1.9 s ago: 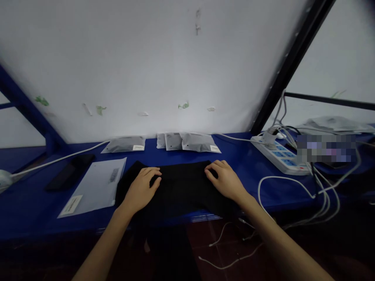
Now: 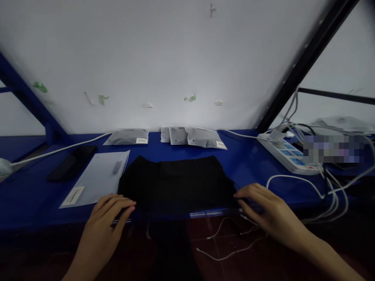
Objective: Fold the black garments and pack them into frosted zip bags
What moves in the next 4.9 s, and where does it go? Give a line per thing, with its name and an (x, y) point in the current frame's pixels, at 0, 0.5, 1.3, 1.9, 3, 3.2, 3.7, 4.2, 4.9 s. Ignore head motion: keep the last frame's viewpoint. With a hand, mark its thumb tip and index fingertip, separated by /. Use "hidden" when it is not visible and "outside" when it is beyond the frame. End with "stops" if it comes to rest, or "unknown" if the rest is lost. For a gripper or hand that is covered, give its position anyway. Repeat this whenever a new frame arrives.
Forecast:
black garment: (179, 185) (179, 172) (177, 171) (178, 172) (185, 172) (194, 171) (167, 170) (184, 178) (197, 188)
left hand: (133, 209)/(135, 205) (145, 165)/(146, 163) (156, 179)/(154, 174) (156, 180)/(154, 175) (191, 195)/(187, 191) (190, 196)/(190, 194) (185, 197)/(188, 198) (187, 206)/(190, 205) (126, 177)/(119, 174)
right hand: (242, 202)/(235, 200) (214, 153)/(212, 151) (214, 165)/(212, 165) (215, 165)/(212, 165) (225, 157)/(225, 159) (232, 150)/(224, 143) (163, 138)/(163, 138) (173, 163)/(170, 155) (201, 168)/(201, 168)

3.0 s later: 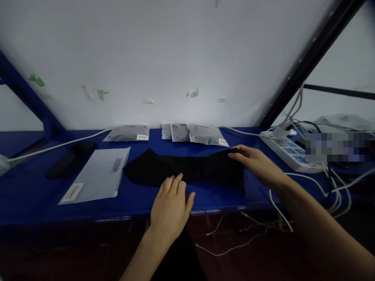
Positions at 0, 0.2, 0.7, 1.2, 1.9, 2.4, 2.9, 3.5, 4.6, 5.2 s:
black garment: (186, 169) (195, 168) (168, 166) (185, 175) (198, 185) (215, 198) (178, 186) (178, 190) (163, 178) (165, 178)
frosted zip bag: (98, 175) (98, 175) (98, 175) (98, 175) (100, 170) (148, 164) (151, 162) (154, 155) (154, 157) (162, 156)
left hand: (193, 192)/(189, 188) (192, 193)/(192, 191) (187, 193)/(190, 195) (190, 203)/(192, 202) (126, 174)/(118, 170) (153, 178)/(158, 176) (157, 178)/(165, 176) (156, 164)/(156, 163) (152, 176)/(154, 173) (154, 179)/(159, 172)
right hand: (227, 154)/(227, 156) (236, 146)/(228, 139) (165, 133)/(165, 134) (174, 160)/(171, 152) (203, 165)/(202, 165) (204, 173)/(197, 169) (175, 165)/(166, 159) (164, 180)/(161, 179) (161, 164)/(161, 162) (170, 164)/(167, 163)

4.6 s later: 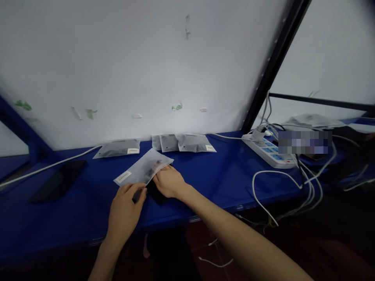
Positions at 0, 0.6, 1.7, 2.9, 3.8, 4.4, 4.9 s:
black garment: (157, 190) (158, 189) (156, 181) hidden hidden hidden hidden
frosted zip bag: (145, 169) (153, 168) (152, 167) (158, 171) (147, 176) (158, 184) (136, 178)
left hand: (144, 188)/(146, 186) (146, 191)/(151, 184) (152, 188)/(144, 182) (149, 192)/(153, 190) (127, 185)/(129, 186) (143, 193)/(155, 189) (151, 189)/(146, 187)
right hand: (153, 176)/(153, 174) (161, 174)/(159, 174) (177, 175)/(173, 162) (168, 183)/(164, 179) (155, 186)/(157, 187) (199, 169)/(201, 171) (200, 168)/(201, 170)

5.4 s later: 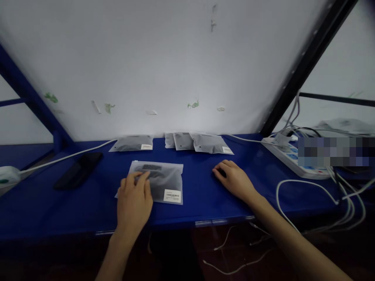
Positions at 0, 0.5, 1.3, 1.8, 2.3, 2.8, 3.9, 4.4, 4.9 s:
frosted zip bag: (154, 182) (163, 181) (139, 142) (134, 140) (131, 141) stops
frosted zip bag: (212, 144) (212, 144) (212, 144) (212, 144) (212, 144) (210, 142) (187, 182) stops
left hand: (146, 180)/(147, 172) (140, 163)/(137, 163) (112, 136)/(118, 138) (139, 141)/(139, 139) (172, 159)/(175, 162) (172, 159)/(174, 160) (188, 172)/(187, 161) (194, 175)/(187, 161) (192, 174)/(186, 161)
right hand: (214, 170)/(215, 172) (212, 171)/(213, 173) (213, 172)/(212, 173) (213, 171)/(212, 173) (213, 170)/(213, 172) (214, 160)/(215, 152) (199, 156)/(202, 162) (199, 165)/(201, 173) (209, 176)/(210, 182)

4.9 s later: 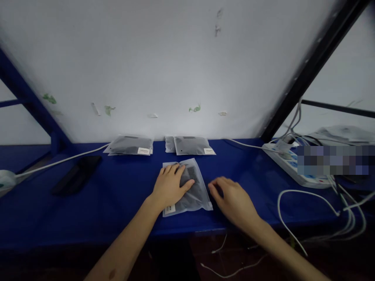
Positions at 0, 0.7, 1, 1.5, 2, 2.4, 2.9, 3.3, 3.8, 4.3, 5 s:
frosted zip bag: (187, 187) (186, 186) (186, 186) (190, 190) (190, 189) (189, 187) (144, 184) (134, 186) (119, 186) stops
black garment: hidden hidden hidden hidden (191, 193) (215, 171) (202, 176) (198, 185) (193, 183) stops
left hand: (193, 180)/(187, 167) (190, 179)/(185, 167) (189, 178)/(185, 167) (194, 183)/(191, 168) (194, 182)/(190, 167) (190, 182)/(190, 167) (172, 178)/(171, 174) (167, 181)/(167, 176) (186, 207)/(189, 198) (184, 204)/(186, 196) (160, 192)/(160, 190)
right hand: (210, 184)/(211, 189) (207, 171)/(207, 167) (207, 170)/(207, 167) (199, 176)/(200, 174) (192, 178)/(195, 178) (226, 166)/(230, 163) (197, 188)/(207, 184) (196, 189)/(205, 190) (188, 179)/(199, 180) (189, 180)/(192, 182) (232, 172)/(230, 168)

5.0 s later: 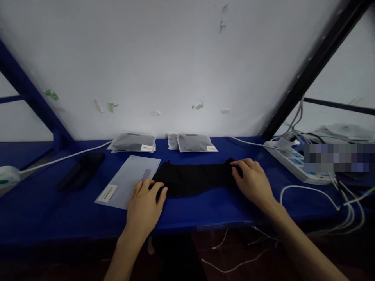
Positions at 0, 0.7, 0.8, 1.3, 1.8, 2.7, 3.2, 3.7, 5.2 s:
black garment: (196, 177) (194, 174) (194, 175) (193, 175) (196, 175) (201, 174) (196, 186) (198, 185) (199, 188)
left hand: (165, 188)/(164, 186) (159, 184)/(157, 181) (159, 184)/(157, 180) (160, 184)/(157, 181) (160, 180)/(158, 176) (155, 190)/(158, 187) (171, 189)/(171, 185) (171, 190)/(172, 183) (169, 195)/(181, 181)
right hand: (235, 169)/(233, 165) (236, 171)/(230, 169) (235, 171)/(230, 169) (233, 172)/(229, 170) (235, 167)/(232, 162) (260, 181)/(251, 177) (231, 185)/(228, 183) (237, 184)/(232, 182) (233, 185)/(229, 184)

